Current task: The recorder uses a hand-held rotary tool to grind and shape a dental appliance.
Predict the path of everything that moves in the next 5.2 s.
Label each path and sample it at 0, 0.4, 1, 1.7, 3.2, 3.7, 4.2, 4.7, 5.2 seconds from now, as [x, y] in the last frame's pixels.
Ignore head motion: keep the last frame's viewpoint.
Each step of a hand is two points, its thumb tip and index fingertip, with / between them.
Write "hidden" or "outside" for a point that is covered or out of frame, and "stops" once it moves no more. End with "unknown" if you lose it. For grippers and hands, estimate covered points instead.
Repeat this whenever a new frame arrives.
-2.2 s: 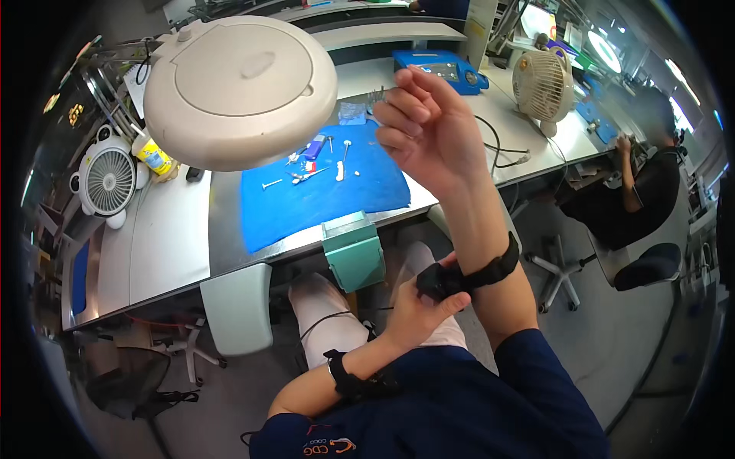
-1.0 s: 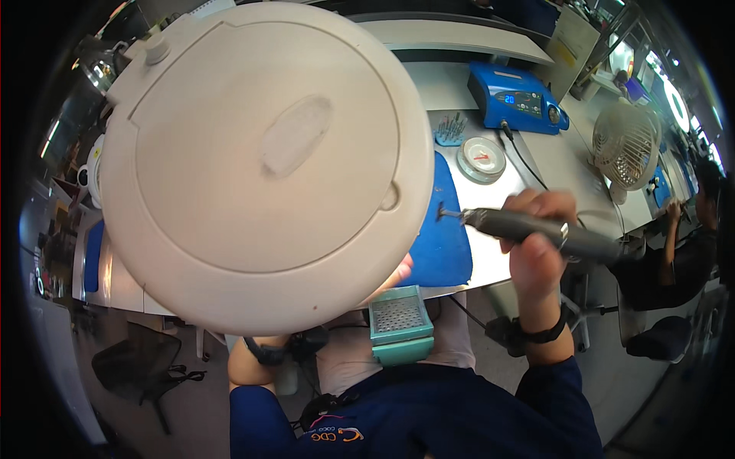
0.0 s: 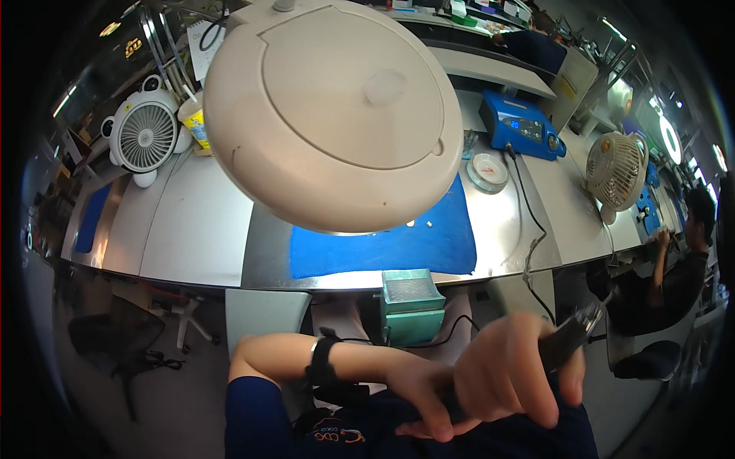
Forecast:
black rotary handpiece: [540, 353] [514, 329] [495, 306] [479, 255] [507, 356] [475, 326] [465, 319] [474, 348] [477, 370]
small dark disc bur: [542, 244] [587, 284] [495, 235] [451, 215] [447, 226] stops
large black grinding disc bur: hidden hidden hidden hidden [474, 222] [548, 238] [546, 221] [558, 323] [560, 349]
left hand: [444, 443]/[436, 436] [480, 390]/[477, 384] [495, 363]/[464, 365] [493, 323]/[451, 337] [484, 377]/[480, 391] [459, 343]/[467, 361] [448, 341]/[463, 351] [467, 371]/[459, 333] [451, 395]/[450, 386]
right hand: [591, 397]/[544, 402] [562, 375]/[530, 357] [592, 231]/[545, 243] [450, 218]/[460, 225] [478, 227]/[481, 221] [541, 265]/[539, 211] [526, 258]/[533, 204] [580, 365]/[537, 337] [555, 383]/[518, 387]

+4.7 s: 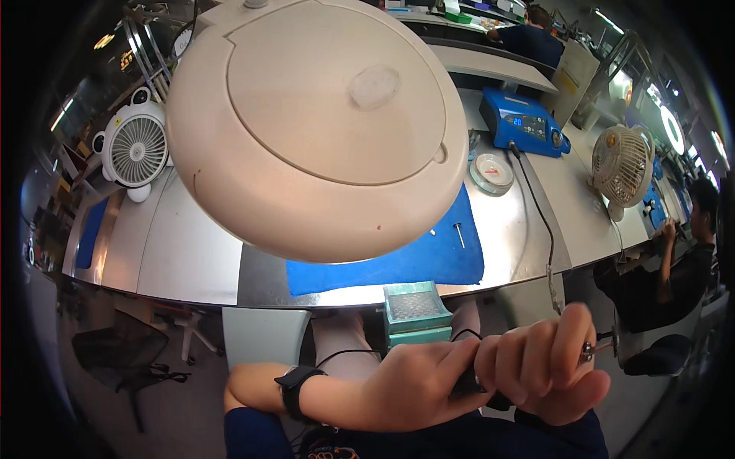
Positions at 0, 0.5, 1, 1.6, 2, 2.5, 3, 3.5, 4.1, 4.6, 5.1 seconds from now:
black rotary handpiece: [494, 373] [496, 395] [486, 413] [551, 216] [551, 183] [540, 184] [539, 183] [536, 184] [546, 180] [546, 182] [552, 178]
large black grinding disc bur: [588, 350] [588, 377] [558, 409] [501, 147] [507, 155] [499, 158] stops
left hand: [484, 393]/[476, 353] [466, 415]/[465, 407] outside/[454, 457] [558, 269]/[550, 265] [433, 239]/[438, 224] [426, 226]/[424, 222] [363, 226]/[369, 228] [367, 225]/[372, 228] [369, 228]/[376, 231] [366, 231]/[373, 234] [378, 221]/[388, 221]
right hand: [609, 395]/[565, 365] [583, 419]/[540, 415] outside/[512, 450] [514, 164]/[521, 160] [533, 157]/[518, 158] [510, 160]/[508, 160] [510, 160]/[508, 159] [505, 165]/[504, 162] [519, 158]/[514, 159] [521, 164]/[511, 164] [523, 157]/[511, 157]

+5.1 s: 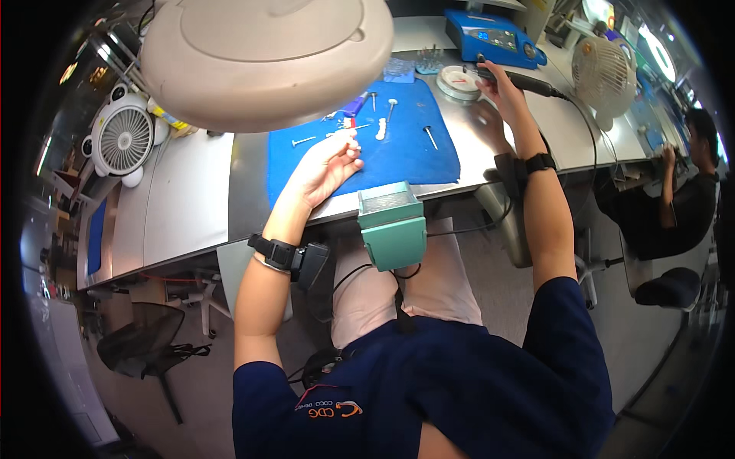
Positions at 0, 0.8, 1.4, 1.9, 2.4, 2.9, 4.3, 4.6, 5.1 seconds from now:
black rotary handpiece: [526, 83] [537, 80] [513, 86] [511, 76] [513, 82] [516, 89] [503, 90] [504, 89] [515, 86]
left hand: [343, 134]/[354, 134] [359, 142]/[369, 139] [337, 158]/[340, 155] [427, 268]/[472, 148] [493, 385]/[540, 444] [480, 340]/[536, 368] [417, 210]/[433, 209] [413, 207]/[427, 206] [420, 181]/[429, 190]
right hand: [491, 63]/[479, 66] [502, 65]/[492, 61] [477, 68]/[474, 75] [476, 61]/[475, 64] [475, 68]/[473, 76] [482, 74]/[477, 76] [470, 76]/[472, 75] [472, 77]/[475, 77] [479, 67]/[482, 65]

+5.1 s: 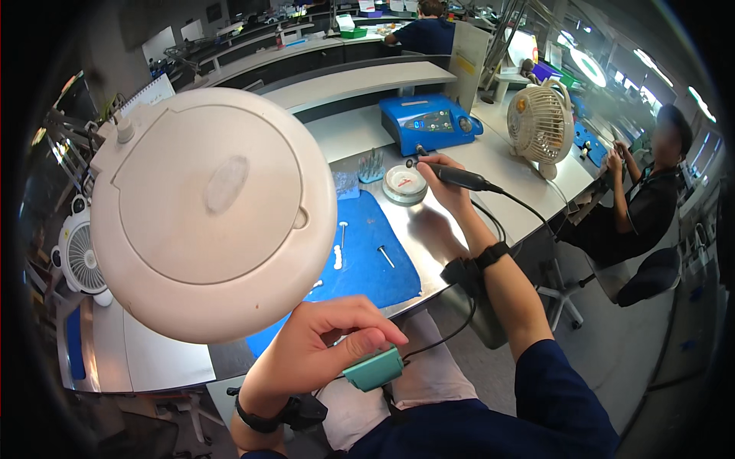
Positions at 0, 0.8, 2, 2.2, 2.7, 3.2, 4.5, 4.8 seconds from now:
black rotary handpiece: [457, 177] [470, 300] [462, 207] [463, 206] [446, 234] [377, 277] [405, 268] [431, 263]
large black grinding disc bur: [410, 164] [406, 208] [422, 116] [419, 115] [384, 148] [325, 192] [340, 189] [333, 217]
small white dental crown: hidden hidden hidden hidden [308, 231] hidden [315, 252] [319, 250]
left hand: [389, 342]/[398, 344] [339, 291]/[343, 293] [272, 132]/[269, 114] [275, 170]/[270, 153] [296, 231]/[305, 231] [290, 246]/[292, 218] [308, 248]/[327, 257] [309, 245]/[325, 258]
right hand: [420, 167]/[421, 163] [415, 261]/[411, 232] [428, 140]/[415, 131] [429, 141]/[416, 130] [399, 184]/[382, 167] [321, 247]/[321, 216] [346, 228]/[344, 194] [358, 231]/[348, 218]

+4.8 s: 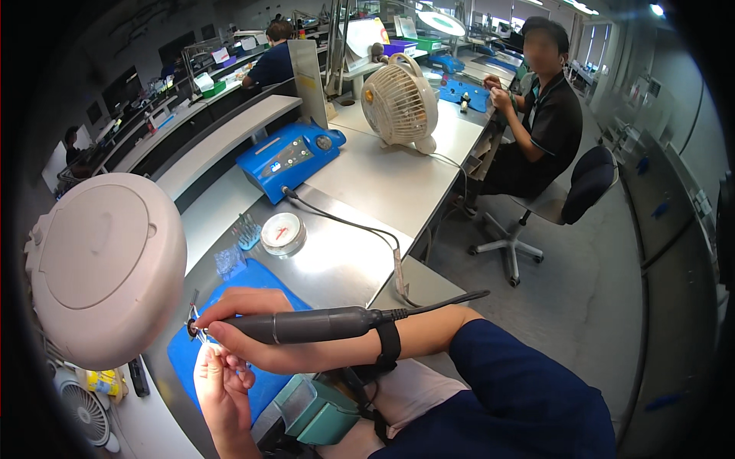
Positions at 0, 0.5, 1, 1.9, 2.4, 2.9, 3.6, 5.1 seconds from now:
black rotary handpiece: [301, 326] [300, 345] [278, 353] [277, 344] stops
large black grinding disc bur: [192, 328] [200, 345] [197, 345] [203, 346] stops
right hand: [217, 331]/[206, 321] [233, 351]/[224, 340] [227, 349]/[221, 343] [226, 344]/[222, 340] stops

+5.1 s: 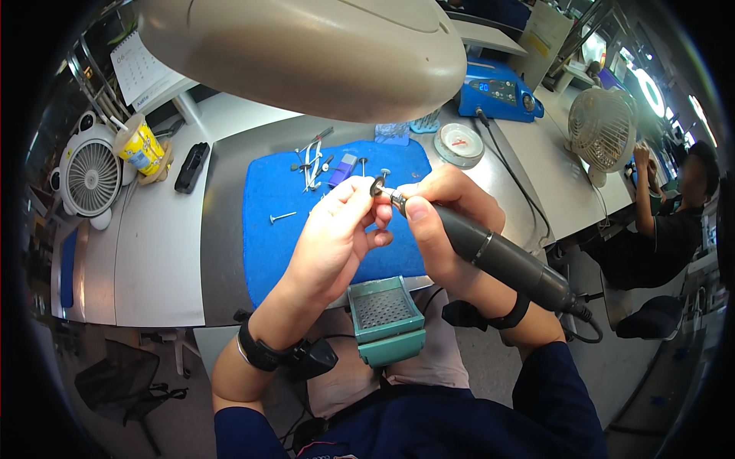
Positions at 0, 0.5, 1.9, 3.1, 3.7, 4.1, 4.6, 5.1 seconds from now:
black rotary handpiece: [488, 251] [471, 255] [449, 260] [516, 264] [485, 268] [445, 253] [443, 263] [450, 266]
large black grinding disc bur: [378, 187] [393, 141] [387, 150] [401, 175] [389, 186] [389, 146] [376, 152] [379, 152]
small white dental crown: [377, 196] hidden [353, 204] [381, 192] [359, 182] [345, 176] [352, 185] [357, 187]
left hand: [367, 183]/[378, 195] [357, 187]/[374, 188] [354, 189]/[365, 208] [366, 183]/[390, 202] [338, 191]/[356, 198] [335, 173]/[364, 179] [348, 179]/[376, 197] [351, 178]/[369, 205]
right hand: [412, 203]/[411, 202] [397, 200]/[390, 173] [375, 212]/[384, 166] [431, 202]/[429, 189] [406, 207]/[409, 201] [391, 198]/[395, 167] [387, 201]/[394, 179] [391, 198]/[398, 177]

